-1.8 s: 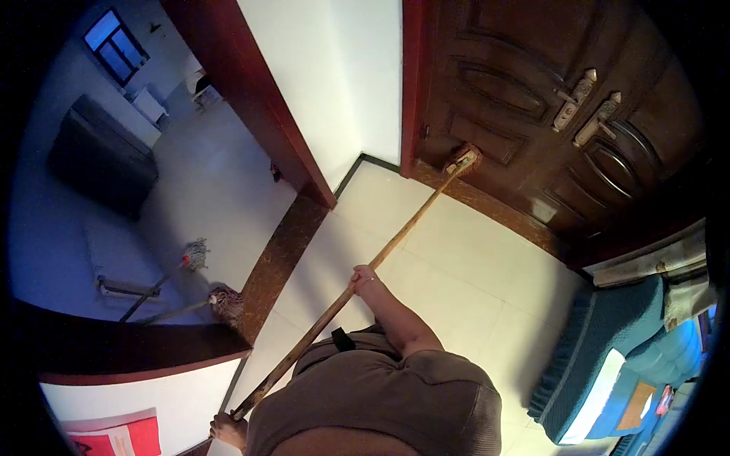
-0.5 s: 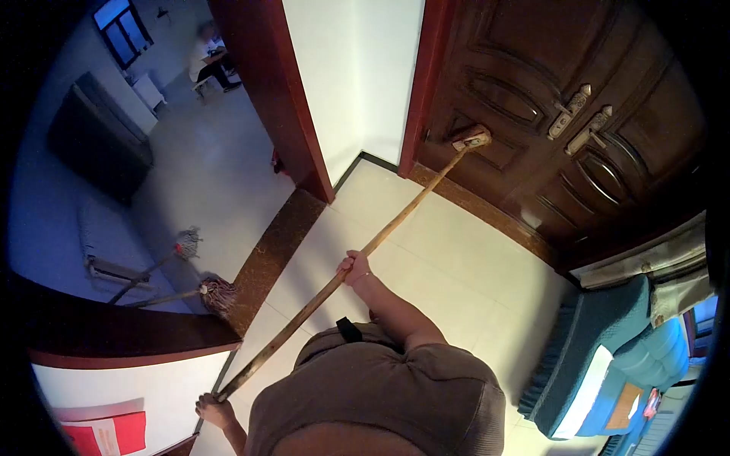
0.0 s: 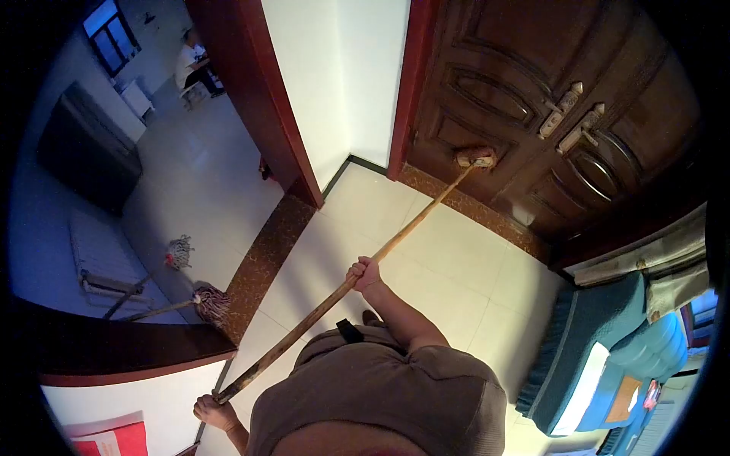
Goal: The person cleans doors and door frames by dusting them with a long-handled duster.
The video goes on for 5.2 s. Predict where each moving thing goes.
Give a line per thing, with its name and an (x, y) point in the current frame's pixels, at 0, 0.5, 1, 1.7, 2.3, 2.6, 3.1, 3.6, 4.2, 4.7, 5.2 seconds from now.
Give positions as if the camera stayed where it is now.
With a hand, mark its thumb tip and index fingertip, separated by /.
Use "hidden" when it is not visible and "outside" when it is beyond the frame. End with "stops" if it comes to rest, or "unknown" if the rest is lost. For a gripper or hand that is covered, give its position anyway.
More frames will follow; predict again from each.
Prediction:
long wooden-handled duster: (359, 275) (335, 268) (328, 263) (367, 272) (345, 274) (326, 266) (339, 265) (376, 259) (393, 238) (376, 226) (365, 215)
left hand: (211, 392)/(213, 401) (211, 418)/(213, 427) (184, 398)/(189, 407) (222, 387)/(221, 392) (215, 409)/(220, 419) (195, 418)/(201, 428) (176, 385)/(180, 395) (193, 355)/(193, 366) (217, 311)/(215, 325) (216, 324)/(217, 339) (175, 346)/(181, 363)
right hand: (358, 257)/(366, 266) (323, 260)/(332, 267) (321, 252)/(330, 260) (362, 261)/(368, 267) (344, 257)/(353, 264) (316, 257)/(326, 265) (331, 253)/(340, 263) (377, 244)/(384, 252) (404, 227)/(409, 233) (383, 214)/(389, 223) (365, 203)/(370, 214)

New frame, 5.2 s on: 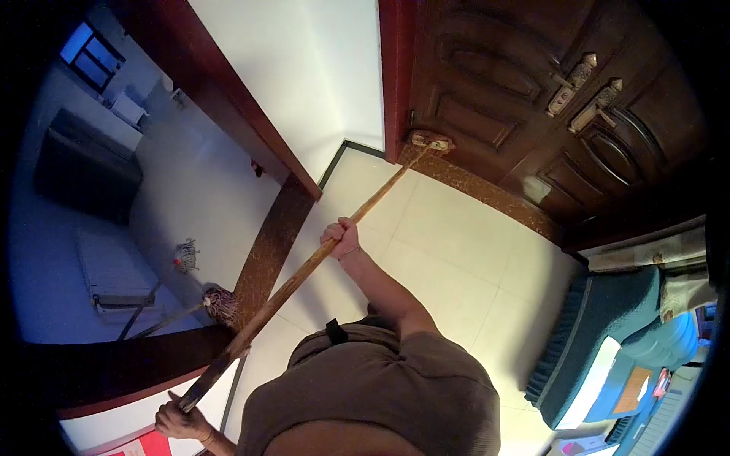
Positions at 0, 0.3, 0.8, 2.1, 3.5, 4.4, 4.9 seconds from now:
long wooden-handled duster: (328, 245) (314, 258) (324, 256) (348, 259) (434, 288) (459, 317) (438, 380)
left hand: (166, 392)/(173, 406) (137, 432)/(144, 447) (166, 401)/(174, 415) (203, 373)/(207, 384) (256, 381)/(260, 394) (289, 454)/outside outside
right hand: (339, 219)/(346, 230) (319, 232)/(328, 244) (336, 224)/(342, 236) (364, 233)/(371, 244) (446, 253)/(450, 264) (454, 277)/(461, 287) (435, 336)/(445, 344)

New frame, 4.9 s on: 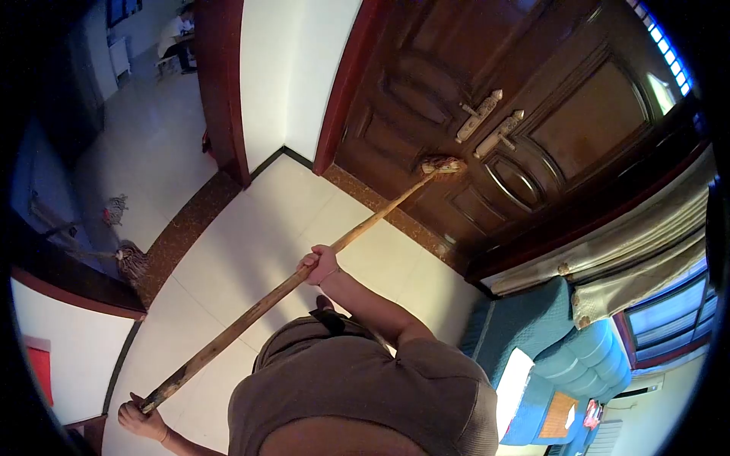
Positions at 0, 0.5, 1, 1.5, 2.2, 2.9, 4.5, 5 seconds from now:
long wooden-handled duster: (307, 270) (280, 260) (282, 253) (319, 236) (389, 144) (435, 114) hidden hidden
left hand: (127, 395)/(135, 409) (165, 433)/(174, 442) (177, 424)/(182, 431) (198, 402)/(204, 411) (249, 333)/(247, 340) (276, 275)/(267, 281) unknown
right hand: (312, 247)/(320, 255) (271, 244)/(279, 250) (272, 243)/(279, 247) (287, 249)/(294, 254) (360, 165)/(363, 160) (430, 103)/(436, 102) unknown

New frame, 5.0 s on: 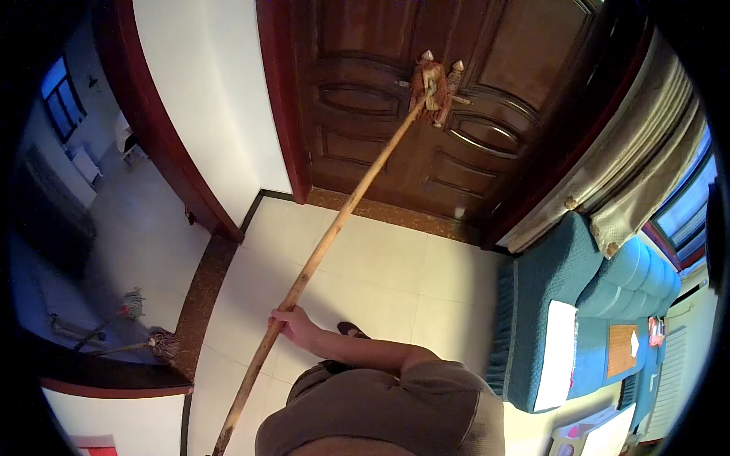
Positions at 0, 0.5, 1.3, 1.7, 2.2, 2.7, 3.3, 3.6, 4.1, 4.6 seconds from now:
long wooden-handled duster: hidden (324, 286) (359, 291) (349, 291) (338, 322) (309, 288) (186, 222) (92, 233) (45, 227) (79, 233)

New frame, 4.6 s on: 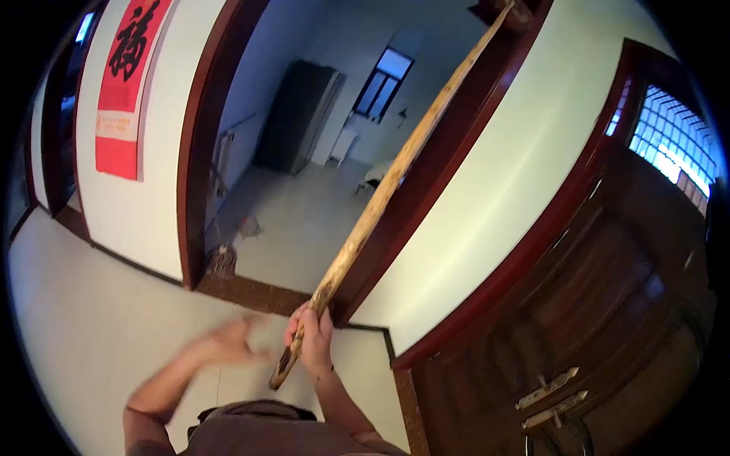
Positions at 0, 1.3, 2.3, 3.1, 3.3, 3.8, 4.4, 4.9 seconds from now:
long wooden-handled duster: (374, 211) (411, 205) (408, 179) (412, 167) (417, 165) (438, 121) (433, 101) (375, 75)
left hand: (267, 356)/(260, 323) (295, 263)/(248, 182) (293, 371)/(287, 356) (294, 332)/(289, 327) (303, 314)/(297, 305) (349, 231)/(336, 235) (364, 206)/(352, 211) (320, 222)/(309, 229)
right hand: (308, 310)/(302, 311) (317, 324)/(313, 328) (303, 315)/(297, 321) (338, 236)/(343, 240) (347, 222)/(352, 228) (400, 139)/(403, 145) (405, 108)/(407, 112) (341, 98)/(348, 104)

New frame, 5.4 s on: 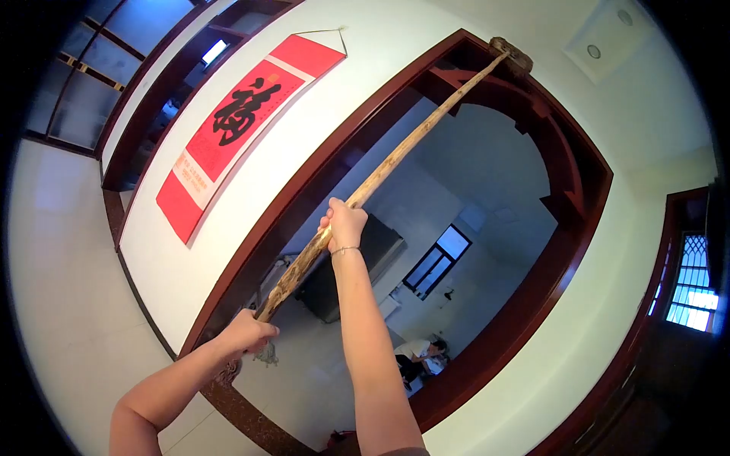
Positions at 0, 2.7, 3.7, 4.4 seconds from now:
long wooden-handled duster: (366, 190) hidden (239, 241) (251, 234)

